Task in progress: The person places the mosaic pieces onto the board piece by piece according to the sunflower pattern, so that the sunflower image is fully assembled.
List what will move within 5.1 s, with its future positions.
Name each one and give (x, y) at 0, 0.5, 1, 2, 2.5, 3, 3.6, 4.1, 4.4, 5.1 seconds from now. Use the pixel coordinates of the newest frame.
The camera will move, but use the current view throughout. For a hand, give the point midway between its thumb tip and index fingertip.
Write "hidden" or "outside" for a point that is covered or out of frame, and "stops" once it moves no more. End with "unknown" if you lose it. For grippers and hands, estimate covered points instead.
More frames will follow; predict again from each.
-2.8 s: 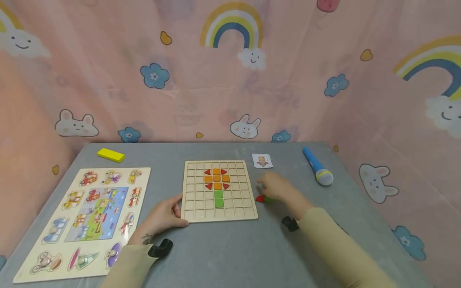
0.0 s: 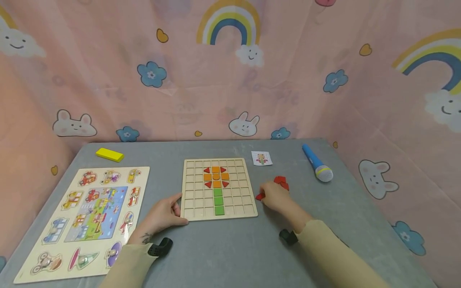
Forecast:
red quarter-circle mosaic tile: (259, 197) (239, 184) (227, 192) stops
red quarter-circle mosaic tile: (282, 179) (282, 179) (282, 179) (282, 178) (282, 178) (262, 184) (236, 192) stops
right hand: (268, 198) (247, 184) (234, 191) (282, 173) (288, 181) unknown

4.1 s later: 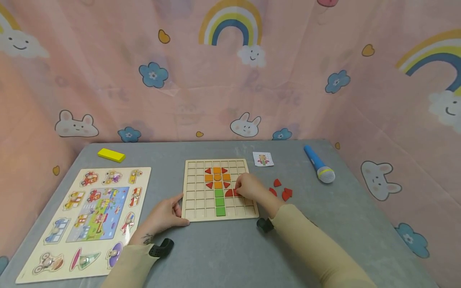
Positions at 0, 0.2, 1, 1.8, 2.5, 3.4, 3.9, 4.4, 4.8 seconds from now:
red quarter-circle mosaic tile: (277, 183) (277, 183) (275, 182) (233, 198) (228, 202) stops
red quarter-circle mosaic tile: (273, 191) (273, 191) (273, 191) (273, 191) (273, 191) (272, 192) (271, 192) (257, 178) (210, 186)
right hand: (242, 191) (247, 185) (283, 184) (239, 193) (236, 201) (243, 183) (277, 192) (260, 181) (221, 184)

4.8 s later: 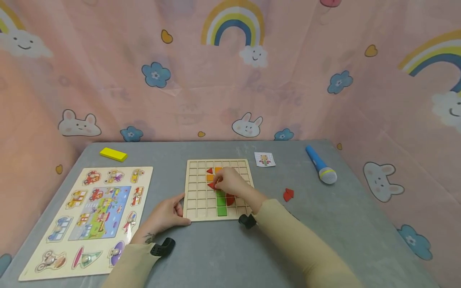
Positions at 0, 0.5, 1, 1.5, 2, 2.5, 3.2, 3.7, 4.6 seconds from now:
red quarter-circle mosaic tile: (212, 186) (210, 195) stops
red quarter-circle mosaic tile: (290, 192) (290, 192) (290, 192) (290, 192) (289, 191) (292, 193) (231, 176) (202, 195) (202, 194)
right hand: (222, 184) (215, 192) (217, 192) (237, 176) (294, 191) (301, 198) (239, 176) (209, 192) (262, 178)

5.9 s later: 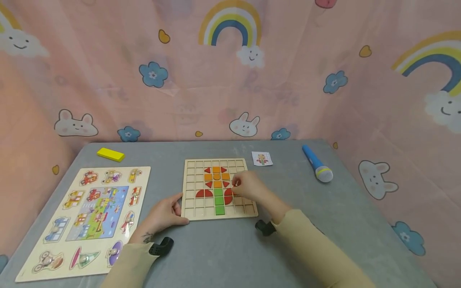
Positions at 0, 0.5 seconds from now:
red quarter-circle mosaic tile: (234, 183) (209, 206)
right hand: (241, 189) (213, 196)

